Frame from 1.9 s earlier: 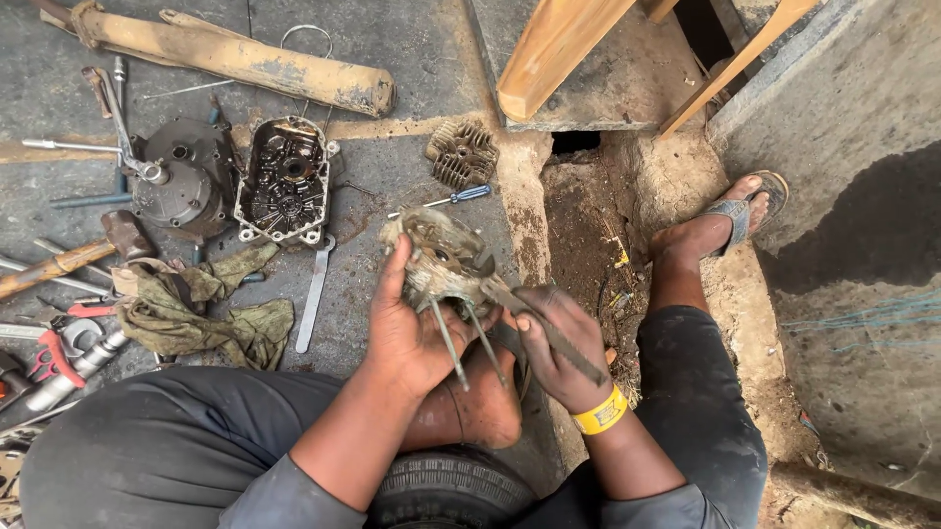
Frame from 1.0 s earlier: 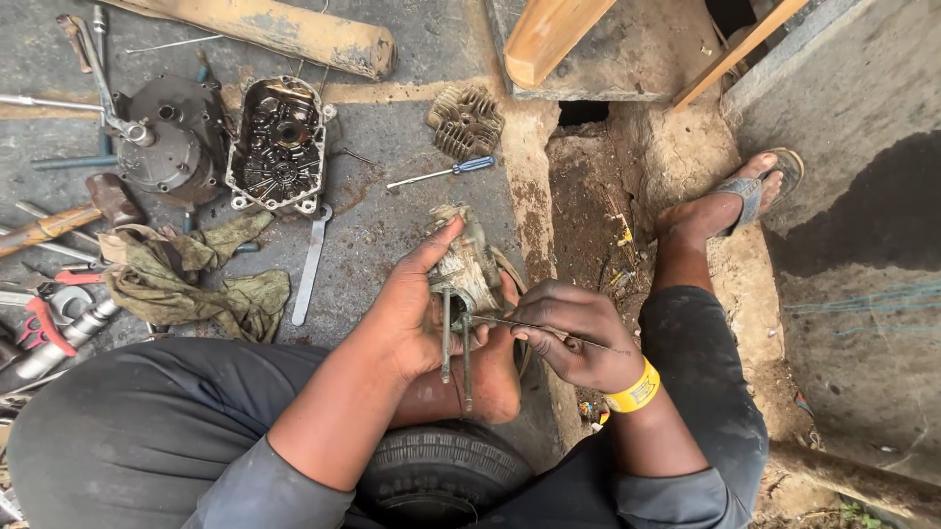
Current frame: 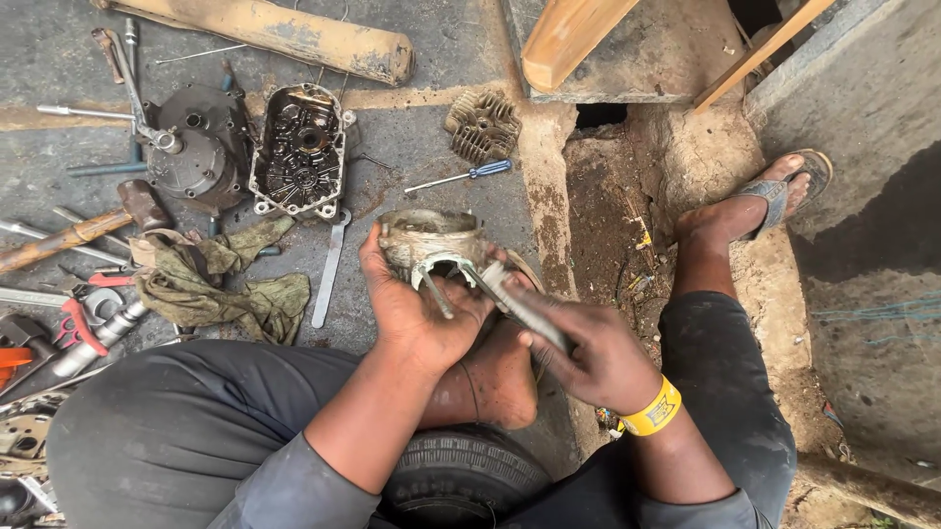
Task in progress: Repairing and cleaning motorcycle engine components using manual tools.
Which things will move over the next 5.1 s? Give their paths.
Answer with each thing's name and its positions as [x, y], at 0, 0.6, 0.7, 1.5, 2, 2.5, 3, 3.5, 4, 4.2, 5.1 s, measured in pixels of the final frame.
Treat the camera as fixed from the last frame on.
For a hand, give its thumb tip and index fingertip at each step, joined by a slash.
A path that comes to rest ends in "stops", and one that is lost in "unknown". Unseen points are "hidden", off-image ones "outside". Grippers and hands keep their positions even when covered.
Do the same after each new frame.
metal crankcase half with two long studs: [431, 247] [417, 242] [424, 247] [417, 235] [418, 232] [409, 237] [415, 255] [422, 257] [449, 253] [482, 249] [502, 283]
flat serrated scraping blade: [526, 309] [493, 318] [487, 315] [512, 302] [514, 304] [504, 304] [508, 317] [519, 310] [532, 290] [592, 261] [603, 304]
left hand: [372, 227]/[460, 220] [349, 238]/[444, 214] [354, 240]/[451, 218] [356, 236]/[435, 208] [365, 249]/[429, 208] [361, 251]/[425, 215] [376, 269]/[429, 234] [377, 278]/[429, 237] [394, 279]/[447, 240] [442, 285]/[477, 244] [471, 339]/[510, 258]
right hand: [526, 339]/[515, 276] [495, 351]/[481, 307] [488, 348]/[473, 298] [505, 331]/[512, 268] [504, 323]/[512, 269] [500, 335]/[504, 288] [504, 331]/[511, 270] [504, 331]/[508, 283] [522, 317]/[545, 258] [577, 300]/[590, 267] [562, 303]/[553, 336]

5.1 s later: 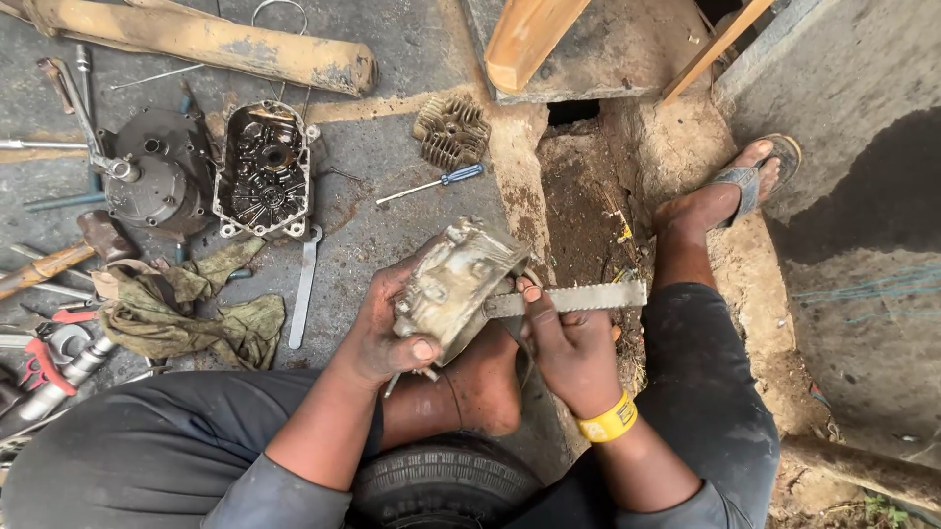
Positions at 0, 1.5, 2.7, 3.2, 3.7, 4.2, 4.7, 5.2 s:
metal crankcase half with two long studs: [456, 288] [471, 293] [474, 287] [484, 294] [485, 304] [480, 316] [477, 313] [473, 299]
flat serrated scraping blade: [566, 300] [559, 304] [576, 289] [553, 281] [557, 285] [556, 290] [545, 288] [544, 307]
left hand: [422, 348]/[465, 261] [461, 270]/[480, 281] [416, 267]/[473, 261] [449, 297]/[480, 275] [448, 274]/[484, 282] [447, 276]/[486, 291] [447, 273]/[483, 288] [422, 281]/[467, 281]
right hand: [525, 302]/[519, 336] [524, 282]/[529, 294] [539, 281]/[532, 277] [533, 274]/[512, 286] [521, 287]/[518, 289] [519, 294]/[509, 295] [509, 296]/[506, 298] [489, 322]/[497, 330]

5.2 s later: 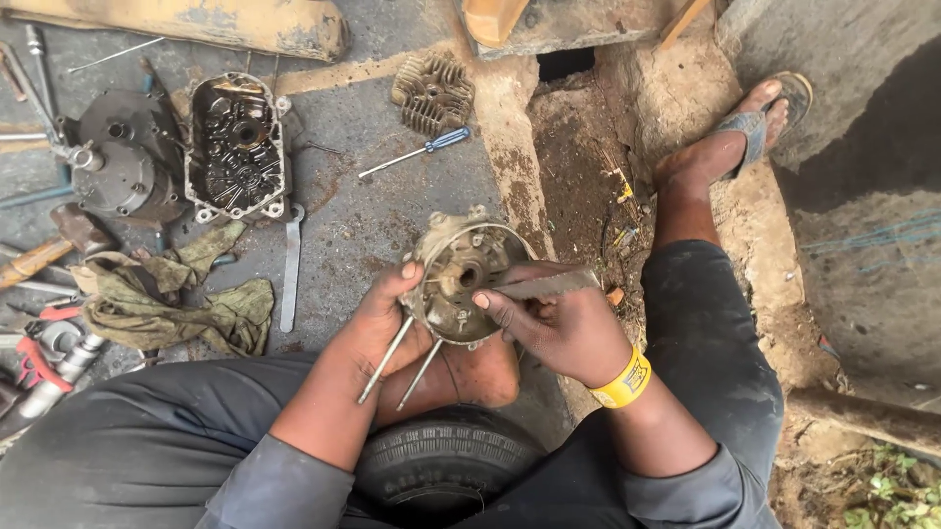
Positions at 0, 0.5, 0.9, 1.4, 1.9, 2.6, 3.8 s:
metal crankcase half with two long studs: [468, 279] [477, 282] [446, 261] [439, 257] [422, 248] [440, 256] [451, 270]
flat serrated scraping blade: [541, 285] [534, 279] [589, 294] [534, 248] [529, 254] [506, 272] [516, 289]
left hand: [414, 265]/[462, 261] [439, 288]/[471, 260] [394, 273]/[444, 235] [367, 261]/[433, 232] [346, 243]/[419, 219] [377, 251]/[440, 233] [398, 235]/[452, 240]
right hand: [484, 303]/[493, 311] [482, 311]/[478, 317] [513, 294]/[526, 297] [518, 283]/[537, 228] [524, 273]/[530, 217] [506, 279]/[496, 242] [524, 316]/[502, 269]

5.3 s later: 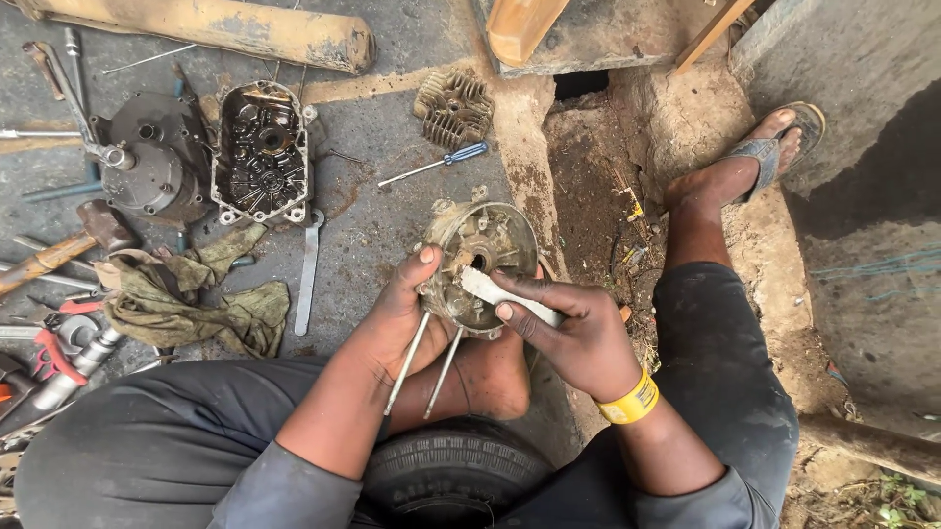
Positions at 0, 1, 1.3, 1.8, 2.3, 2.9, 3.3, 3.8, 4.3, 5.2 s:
metal crankcase half with two long studs: [478, 264] [474, 265] [475, 266] [475, 265] [471, 263] [447, 241] [409, 229] [396, 238] [388, 244] [359, 269]
flat serrated scraping blade: [510, 298] [524, 282] [524, 281] [522, 282] [519, 282] [550, 244] [523, 228] [539, 228] [457, 239] [455, 241]
left hand: [429, 252]/[477, 248] [430, 252]/[468, 248] [425, 253]/[468, 243] [430, 254]/[467, 244] [422, 249]/[463, 240] [411, 242]/[444, 221] [439, 261]/[385, 182] [423, 301]/[386, 217] [417, 288]/[338, 227] [376, 317]/[302, 250]
right hand: [505, 317]/[499, 277] [514, 301]/[510, 261] [516, 299]/[514, 257] [515, 302]/[510, 260] [513, 297]/[510, 256] [539, 277]/[540, 234] [539, 264]/[538, 214] [549, 263]/[546, 213] [505, 258]/[508, 214] [465, 276]/[482, 255]

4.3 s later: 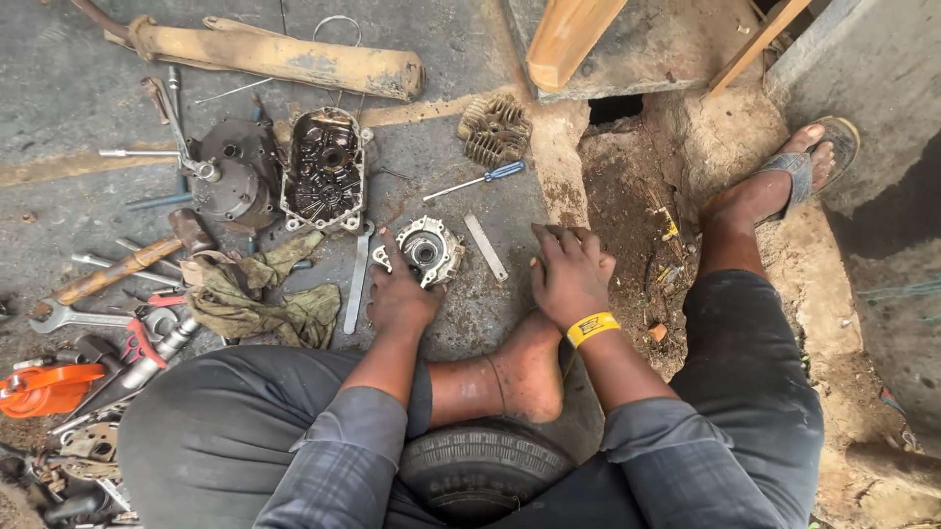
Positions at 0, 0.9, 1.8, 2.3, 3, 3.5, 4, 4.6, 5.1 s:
metal crankcase half with two long studs: [422, 251] [396, 271] [407, 254] [424, 259] [442, 272] [443, 272] [443, 277] [449, 286] [452, 288]
flat serrated scraping blade: [485, 247] [483, 252] [470, 271] [515, 239] [527, 217] [500, 246] [476, 246] [472, 265] [481, 251]
left hand: [446, 293]/[378, 234] [409, 315]/[347, 251] [423, 274]/[353, 239] [440, 297]/[368, 239] [451, 313]/[392, 247] [456, 315]/[394, 255] [458, 317]/[404, 261] [447, 329]/[410, 252] [443, 330]/[418, 251]
right hand: [529, 266]/[534, 226] [491, 284]/[507, 265] [480, 297]/[485, 275] [519, 253]/[526, 245] [515, 214]/[517, 205] [487, 250]/[492, 248] [471, 248]/[477, 250] [466, 274]/[471, 274] [476, 258]/[482, 262]

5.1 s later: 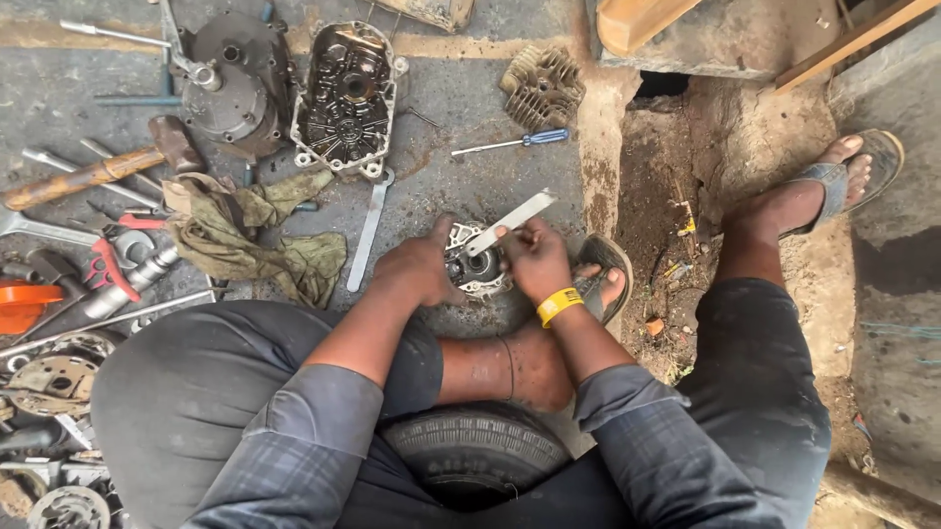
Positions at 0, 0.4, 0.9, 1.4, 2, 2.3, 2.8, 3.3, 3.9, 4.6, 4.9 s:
flat serrated scraping blade: [509, 223] [524, 220] [501, 234] [500, 242] [505, 231] [508, 232] [501, 244] [496, 259] [497, 259] [498, 259] [504, 248]
left hand: [461, 305]/[442, 214] [463, 306]/[442, 217] [462, 308]/[443, 218] [469, 307]/[442, 219] [466, 306]/[447, 217] [461, 307]/[457, 214] stops
right hand: [503, 230]/[508, 235] [507, 230]/[510, 230] [489, 239]/[493, 249] [492, 249]/[488, 258] [490, 245]/[496, 245] [499, 239]/[510, 245] [489, 257]/[493, 260] [481, 266]/[484, 261] [488, 267]/[489, 267] [488, 264]/[488, 269] [494, 260]/[493, 255]

